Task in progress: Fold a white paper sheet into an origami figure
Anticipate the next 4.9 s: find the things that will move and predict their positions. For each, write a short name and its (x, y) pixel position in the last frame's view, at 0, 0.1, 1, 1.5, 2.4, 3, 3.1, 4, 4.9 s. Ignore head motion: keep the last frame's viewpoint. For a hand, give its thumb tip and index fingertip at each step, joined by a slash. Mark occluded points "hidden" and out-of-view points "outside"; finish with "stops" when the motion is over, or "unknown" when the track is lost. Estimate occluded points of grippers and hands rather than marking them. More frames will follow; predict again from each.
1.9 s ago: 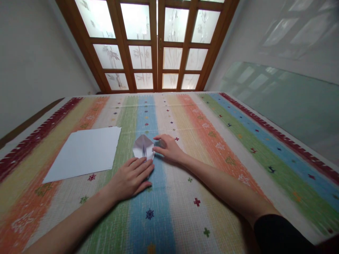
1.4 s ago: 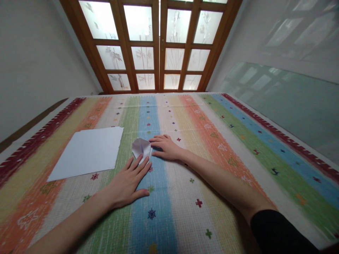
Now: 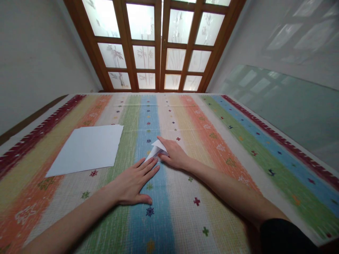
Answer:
folded white origami paper: (155, 151) (156, 151) (159, 149) (157, 149) (155, 157) (152, 159) (152, 158) (157, 162) (155, 159)
left hand: (153, 205)/(159, 169) (153, 204)/(159, 167) (163, 190)/(165, 159) (163, 186)/(166, 158) (144, 149)/(145, 151) (146, 160)/(144, 162) (145, 160)/(142, 162) (156, 172)/(155, 155) (156, 174)/(165, 164)
right hand: (160, 154)/(157, 139) (160, 152)/(156, 139) (163, 156)/(161, 142) (168, 161)/(160, 146) (164, 162)/(162, 159) (153, 158)/(159, 162) (153, 158)/(159, 161) (154, 149)/(158, 151) (157, 153)/(152, 152)

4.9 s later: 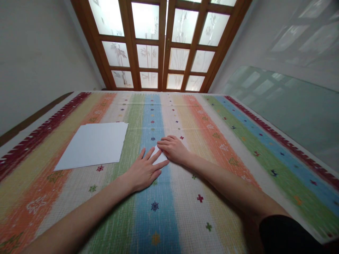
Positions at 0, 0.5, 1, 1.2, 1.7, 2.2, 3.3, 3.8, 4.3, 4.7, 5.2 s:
left hand: (160, 171)/(168, 162) (163, 196)/(166, 170) (157, 199)/(160, 170) (153, 202)/(159, 174) (155, 171)/(154, 159) (153, 167)/(153, 164) (154, 167)/(156, 156) (157, 166)/(163, 152) (162, 170)/(157, 162) (158, 164)/(158, 159) (155, 163)/(153, 160)
right hand: (161, 150)/(156, 150) (166, 145)/(161, 143) (159, 160)/(154, 144) (164, 167)/(155, 145) (163, 150)/(151, 146) (172, 158)/(168, 153) (173, 145)/(170, 137) (176, 152)/(166, 139) (172, 164)/(171, 161) (169, 179)/(165, 176) (171, 157)/(164, 156)

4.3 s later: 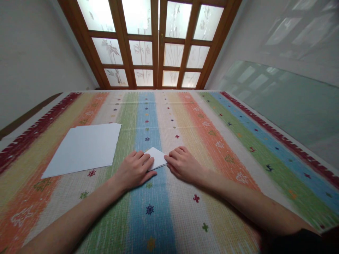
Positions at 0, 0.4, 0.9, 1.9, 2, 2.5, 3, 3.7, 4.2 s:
left hand: (157, 172)/(152, 163) (153, 166)/(152, 161) (150, 164)/(148, 161) (144, 159)/(144, 160) (143, 160)/(144, 161) (147, 163)/(143, 162) (146, 155)/(142, 161) (145, 155)/(142, 157) (146, 159)/(158, 154)
right hand: (168, 165)/(166, 162) (164, 181)/(160, 178) (166, 157)/(158, 157) (163, 155)/(163, 157) (164, 156)/(163, 158) (161, 155)/(163, 158) (160, 151)/(163, 154) (160, 150)/(164, 152) (168, 151)/(165, 151)

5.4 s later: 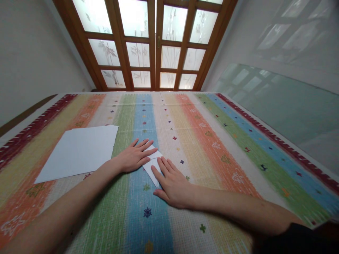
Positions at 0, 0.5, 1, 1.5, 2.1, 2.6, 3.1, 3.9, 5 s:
folded white origami paper: (153, 163) (153, 164) (153, 161) (154, 159) (154, 159) (154, 159) (155, 159) (149, 157) (150, 157)
left hand: (150, 159)/(157, 151) (150, 158)/(156, 150) (147, 173)/(150, 168) (150, 169)/(148, 171) (150, 163)/(146, 168) (151, 159)/(146, 165) (150, 159)/(146, 165) (167, 194)/(162, 169) (163, 194)/(161, 167)
right hand: (152, 195)/(151, 168) (153, 200)/(158, 186) (169, 166)/(166, 168) (170, 167)/(168, 168) (163, 163)/(167, 165) (162, 161)/(168, 165) (162, 161)/(167, 162) (162, 161)/(168, 162) (176, 170)/(168, 167)

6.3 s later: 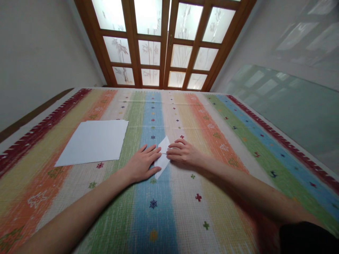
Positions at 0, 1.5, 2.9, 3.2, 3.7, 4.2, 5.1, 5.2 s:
left hand: (160, 168)/(162, 157) (160, 169)/(162, 156) (157, 178)/(165, 168) (157, 192)/(165, 169) (153, 210)/(165, 181) (160, 164)/(162, 152) (155, 167)/(162, 154) (154, 169)/(162, 153)
right hand: (171, 158)/(166, 160) (165, 153)/(167, 154) (163, 153)/(166, 151) (164, 150)/(167, 151) stops

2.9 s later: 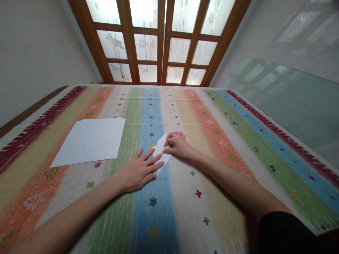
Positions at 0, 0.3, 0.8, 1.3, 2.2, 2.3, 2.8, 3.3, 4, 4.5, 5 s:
folded white origami paper: (162, 152) (161, 152) (162, 152) (163, 153) (163, 154) (162, 154) (161, 151) (162, 152) (174, 152) (178, 153) (178, 152)
left hand: (156, 175)/(165, 165) (157, 190)/(164, 167) (153, 208)/(164, 178) (159, 162)/(161, 150) (154, 165)/(161, 151) (154, 167)/(161, 151) (156, 172)/(161, 152) (158, 169)/(160, 152) (152, 165)/(154, 163) (155, 163)/(155, 163) (157, 162)/(156, 165)
right hand: (162, 151)/(165, 149) (163, 148)/(166, 148) (166, 147)/(169, 147) (167, 147)/(168, 148) (166, 146)/(167, 148) (165, 148)/(166, 147) (164, 163)/(161, 165) (162, 170)/(162, 170) (162, 169)/(160, 168) (165, 164)/(161, 163) (164, 163)/(162, 164)

